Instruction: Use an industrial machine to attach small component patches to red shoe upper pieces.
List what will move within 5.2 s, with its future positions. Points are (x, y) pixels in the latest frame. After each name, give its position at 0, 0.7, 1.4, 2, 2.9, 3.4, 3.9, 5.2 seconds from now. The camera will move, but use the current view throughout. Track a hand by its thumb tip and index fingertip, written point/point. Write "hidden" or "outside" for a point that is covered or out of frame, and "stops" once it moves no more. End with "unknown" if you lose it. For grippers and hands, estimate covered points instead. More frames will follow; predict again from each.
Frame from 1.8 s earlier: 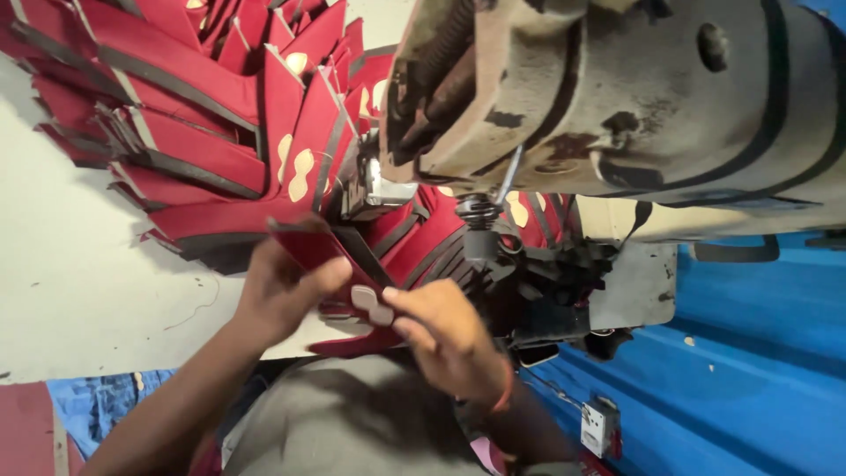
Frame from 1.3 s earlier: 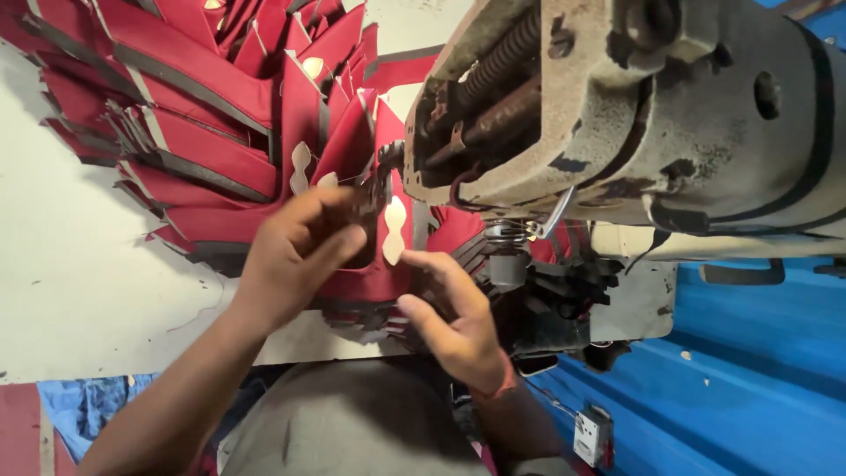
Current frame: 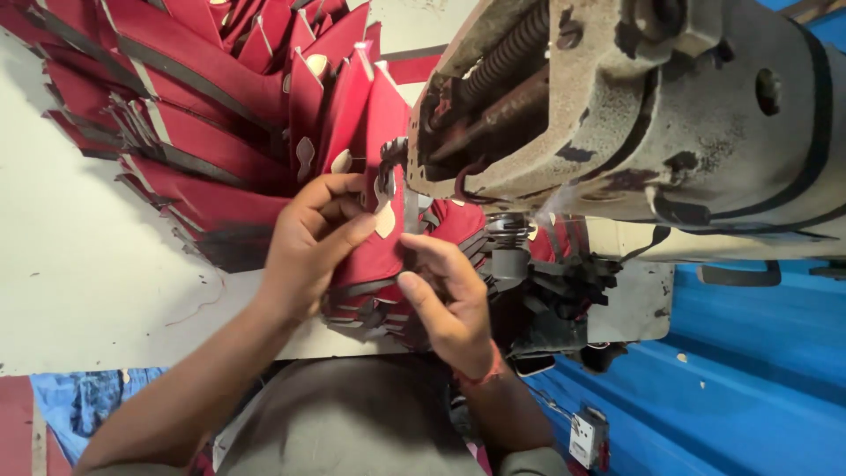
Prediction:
red shoe upper with cream patches: (373, 231) (369, 222) (376, 216) (390, 208) (357, 215) (356, 216) (360, 219) (379, 211)
left hand: (368, 221)/(368, 188) (366, 200)/(382, 165) (371, 192)/(358, 156) (351, 185)/(336, 141) (298, 154)/(333, 184) (349, 210)/(364, 201) (348, 216)/(366, 199) (369, 202)/(375, 179)
right hand: (404, 280)/(405, 240) (388, 270)/(398, 228) (420, 275)/(434, 247) (394, 290)/(393, 257) (490, 258)/(514, 235) (362, 316)/(363, 274) (334, 325)/(328, 278) (372, 298)/(396, 243)

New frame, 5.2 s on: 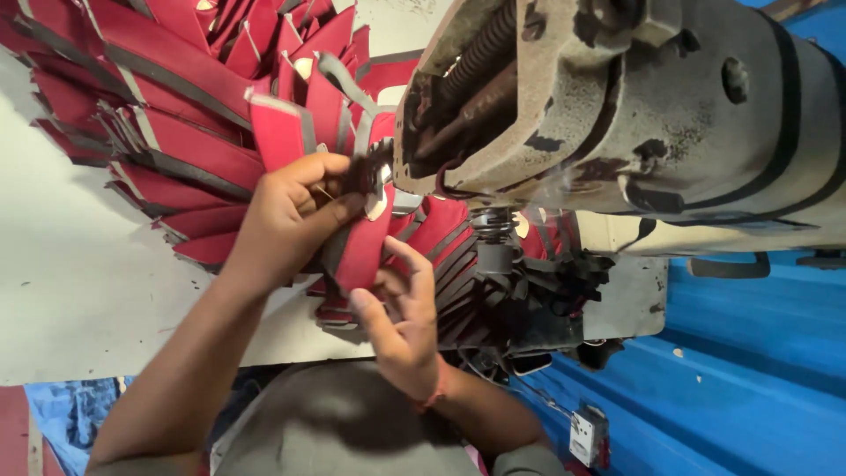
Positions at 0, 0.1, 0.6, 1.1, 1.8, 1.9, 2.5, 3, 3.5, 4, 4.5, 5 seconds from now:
red shoe upper with cream patches: (368, 212) (368, 209) (376, 197) (364, 178) (363, 172) (372, 176) (374, 231) (340, 237) (354, 236) (364, 232) (302, 164) (260, 177)
red shoe upper with cream patches: (436, 222) (436, 222) (436, 222) (436, 222) (436, 222) (436, 222) (436, 222) (436, 222) (436, 222) (436, 222) (436, 222) (436, 252)
left hand: (357, 202)/(363, 179) (355, 194)/(368, 172) (353, 187)/(360, 166) (350, 194)/(327, 177) (385, 250)/(335, 180) (371, 243)/(349, 172) (349, 224)/(352, 178) (343, 212)/(359, 177) (362, 218)/(366, 151) (375, 216)/(385, 142) (299, 144)/(314, 118) (426, 269)/(417, 227)
right hand: (363, 297)/(386, 243) (348, 298)/(379, 239) (388, 284)/(401, 224) (435, 246)/(424, 210) (416, 259)/(421, 227) (406, 269)/(414, 234) (411, 269)/(414, 233) (352, 291)/(351, 246) (759, 287)/(760, 284) (845, 272)/outside outside (434, 322)/(446, 316)

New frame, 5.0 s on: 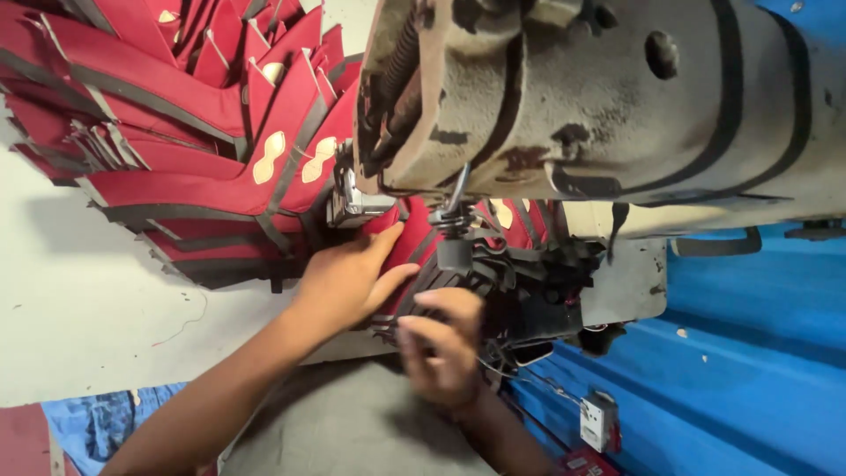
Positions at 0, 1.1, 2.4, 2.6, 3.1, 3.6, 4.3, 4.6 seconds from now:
red shoe upper with cream patches: (403, 251) (333, 262) (285, 261) (283, 259) (315, 241) (327, 231) (299, 230) (306, 223)
left hand: (408, 269)/(396, 228) (294, 198)/(307, 193) (309, 226)/(329, 195) (308, 224)/(329, 192) (330, 234)/(325, 203) (341, 221)/(334, 191) (317, 200)/(333, 169) (322, 198)/(318, 172)
right hand: (416, 322)/(425, 315) (404, 254)/(390, 236) (333, 316)/(323, 277) (328, 317)/(314, 278) (371, 290)/(359, 266) (387, 268)/(382, 236) (362, 269)/(363, 229) (374, 261)/(372, 222)

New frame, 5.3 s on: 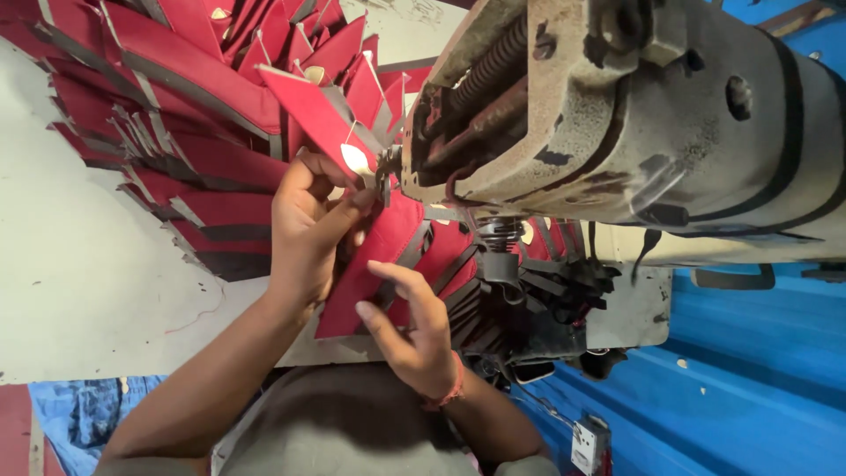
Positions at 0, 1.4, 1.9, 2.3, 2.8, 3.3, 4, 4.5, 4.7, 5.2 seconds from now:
red shoe upper with cream patches: (383, 212) (359, 221) (372, 214) (384, 208) (380, 212) (373, 213) (378, 187) (378, 174) (382, 172) (354, 175)
left hand: (366, 196)/(342, 183) (339, 231)/(352, 203) (353, 231)/(352, 213) (366, 227)/(361, 219) (361, 209)/(360, 200) (353, 186)/(367, 182) (349, 192)/(351, 202) (365, 194)/(355, 189) (386, 227)/(344, 170) (331, 167)/(348, 114)
right hand: (363, 308)/(373, 266) (474, 243)/(484, 223) (365, 310)/(374, 265) (426, 288)/(428, 245) (388, 295)/(404, 246) (353, 297)/(386, 238) (429, 271)/(429, 232) (440, 250)/(438, 220) (417, 267)/(424, 232) (430, 225)/(430, 198)

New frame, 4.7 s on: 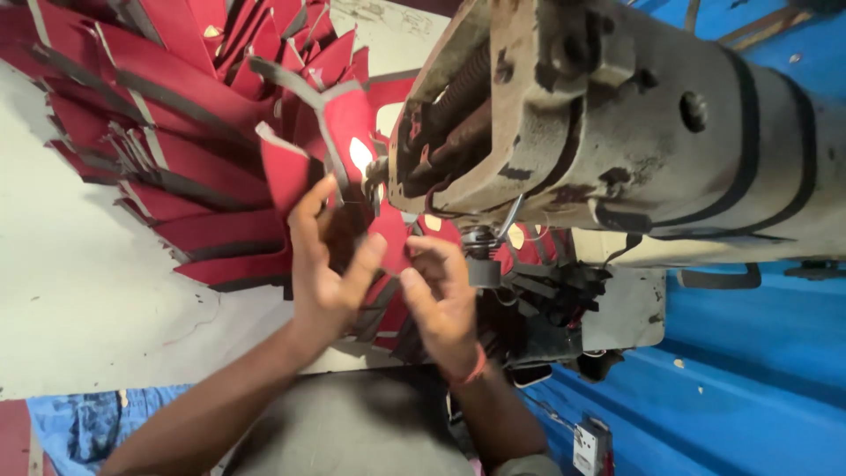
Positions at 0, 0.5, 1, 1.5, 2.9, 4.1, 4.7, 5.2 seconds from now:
red shoe upper with cream patches: (368, 185) (339, 189) (351, 197) (333, 247) (354, 242) (302, 182) (277, 215) (277, 215)
red shoe upper with cream patches: (436, 231) (436, 231) (436, 231) (436, 231) (436, 231) (436, 231) (439, 271) (448, 281)
left hand: (372, 238)/(329, 185) (314, 182)/(332, 131) (321, 211)/(319, 156) (353, 239)/(363, 185) (368, 226)/(367, 176) (302, 145)/(320, 129) (435, 316)/(424, 263) (414, 332)/(425, 285)
right hand: (405, 276)/(411, 242) (416, 235)/(413, 209) (431, 225)/(437, 217) (354, 323)/(349, 269) (840, 309)/outside unknown

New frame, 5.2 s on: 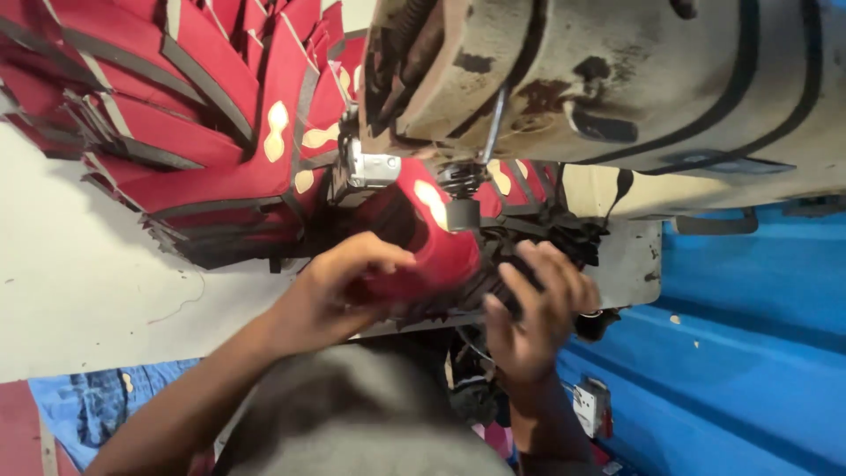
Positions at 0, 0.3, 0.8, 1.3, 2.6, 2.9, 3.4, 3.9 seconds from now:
red shoe upper with cream patches: (423, 245) (383, 281) (352, 230) (309, 238) (328, 229) (346, 223) (321, 214) (317, 204)
left hand: (393, 301)/(403, 252) (361, 334)/(374, 295) (298, 179)/(309, 168) (313, 217)/(328, 184) (328, 217)/(325, 188) (344, 210)/(334, 182) (318, 188)/(327, 143) (318, 173)/(334, 147)
right hand: (473, 291)/(490, 265) (395, 333)/(413, 304) (403, 246)/(397, 231) (326, 281)/(336, 236) (365, 262)/(367, 221) (396, 240)/(387, 207) (352, 251)/(362, 211) (358, 245)/(361, 200)

